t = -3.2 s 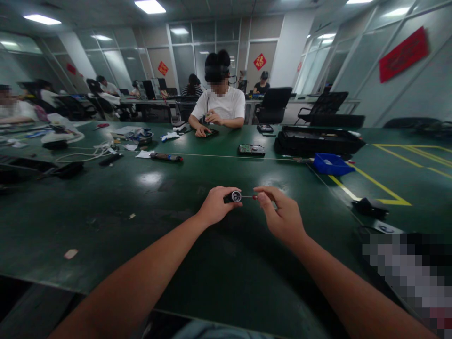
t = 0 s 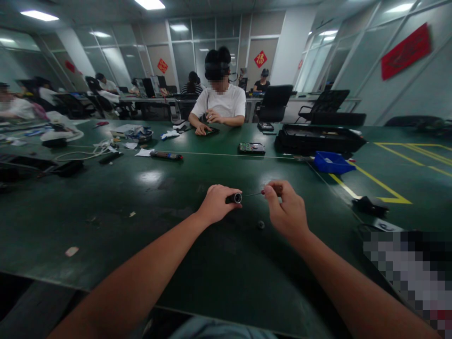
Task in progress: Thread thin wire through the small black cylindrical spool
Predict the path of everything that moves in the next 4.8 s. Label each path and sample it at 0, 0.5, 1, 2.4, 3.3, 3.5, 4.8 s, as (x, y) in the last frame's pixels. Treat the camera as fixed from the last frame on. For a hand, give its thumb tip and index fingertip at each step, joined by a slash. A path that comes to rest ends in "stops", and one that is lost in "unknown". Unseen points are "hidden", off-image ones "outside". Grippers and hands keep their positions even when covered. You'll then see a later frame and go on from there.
thin screwdriver with red-brown handle: (264, 192) (266, 213) (262, 214) (265, 197) (261, 191) (261, 190) (261, 196)
small round metal insert: (261, 225) (261, 225) (253, 217) (238, 195) (237, 193) (237, 193) (240, 197)
right hand: (267, 187)/(266, 189) (257, 221)/(260, 217) (256, 217)/(249, 218) (263, 187)/(260, 189) (268, 188)/(264, 184) (268, 188)/(264, 185) (263, 193)/(259, 189)

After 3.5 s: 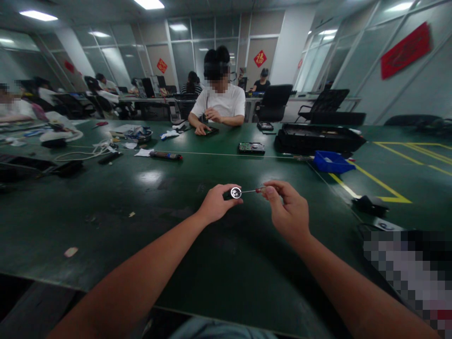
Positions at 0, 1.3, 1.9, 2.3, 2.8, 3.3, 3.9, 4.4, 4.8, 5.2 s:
right hand: (268, 187)/(264, 184) (263, 192)/(258, 189) (273, 181)/(268, 185) (258, 190)/(262, 195) (261, 193)/(257, 192) (277, 180)/(271, 185) (258, 190)/(263, 195) (264, 189)/(259, 188) (274, 179)/(268, 185) (273, 183)/(268, 186)

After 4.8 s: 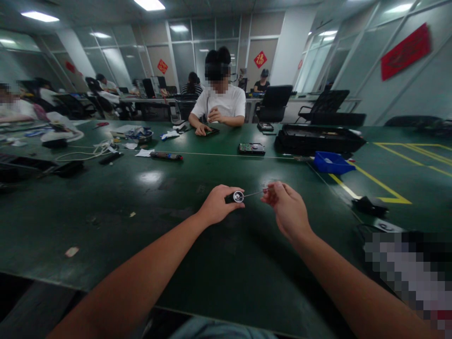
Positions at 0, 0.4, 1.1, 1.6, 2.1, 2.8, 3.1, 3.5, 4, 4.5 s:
right hand: (275, 180)/(268, 186) (273, 184)/(268, 186) (264, 192)/(260, 191) (265, 188)/(261, 188) (277, 182)/(271, 186) (256, 192)/(259, 195) (260, 194)/(256, 194) (270, 184)/(265, 186) (272, 183)/(267, 186) (257, 193)/(261, 196)

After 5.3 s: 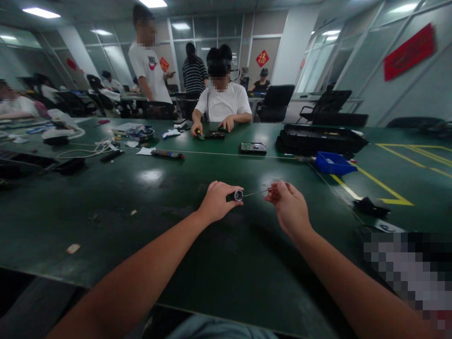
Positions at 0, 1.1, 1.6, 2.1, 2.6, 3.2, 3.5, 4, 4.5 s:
thin screwdriver with red-brown handle: (267, 190) (261, 196) (265, 190) (263, 190) (263, 195) (272, 190) (255, 203) (259, 202) (258, 200)
small round metal insert: (239, 195) (239, 196) (240, 196) (239, 196) (241, 199) (246, 209) (246, 207) (245, 201) hidden
left hand: (243, 203)/(243, 190) (244, 204)/(243, 191) (243, 204)/(245, 191) (243, 204)/(243, 191) (244, 207)/(245, 191) (242, 200)/(240, 188) (242, 201)/(241, 189) (244, 205)/(245, 194) (247, 214)/(251, 198)
right hand: (276, 179)/(272, 185) (261, 194)/(258, 194) (276, 181)/(270, 185) (272, 186)/(267, 186) (264, 192)/(261, 191) (263, 188)/(266, 194) (247, 203)/(248, 207) (248, 203)/(242, 201) (246, 203)/(249, 196)

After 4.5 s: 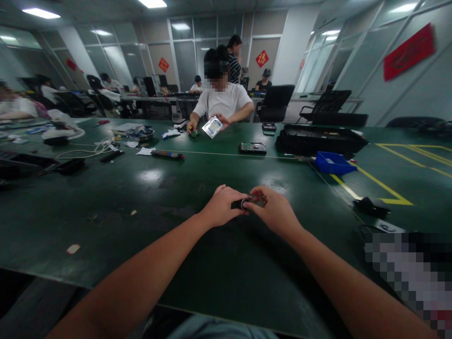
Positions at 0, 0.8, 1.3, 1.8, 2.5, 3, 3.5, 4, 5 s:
small black cylinder with silver rim: (239, 203) (239, 203) (234, 194) (234, 194) (234, 195) stops
thin screwdriver with red-brown handle: (258, 200) (257, 199) (265, 193) (261, 190) (262, 194) (262, 196) (262, 190) (266, 188) (263, 196)
left hand: (248, 214)/(251, 198) (248, 213)/(251, 199) (243, 202)/(242, 189) (243, 201)/(242, 189) (243, 203)/(243, 190) (244, 204)/(243, 191) stops
right hand: (246, 204)/(249, 196) (247, 203)/(250, 196) (261, 190)/(261, 193) (266, 186)/(267, 183) (260, 190)/(267, 194) (259, 197)/(257, 191) (270, 185)/(264, 185) (276, 182)/(270, 184) (260, 195)/(257, 193)

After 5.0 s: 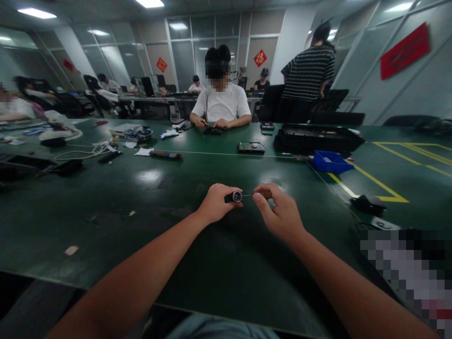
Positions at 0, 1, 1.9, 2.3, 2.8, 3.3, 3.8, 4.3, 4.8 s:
right hand: (257, 194)/(254, 193) (268, 184)/(263, 185) (257, 196)/(254, 194) (260, 195)/(255, 186) (272, 180)/(265, 184) (270, 184)/(265, 185) (271, 185)/(266, 185) (255, 192)/(265, 201) (254, 199)/(252, 199)

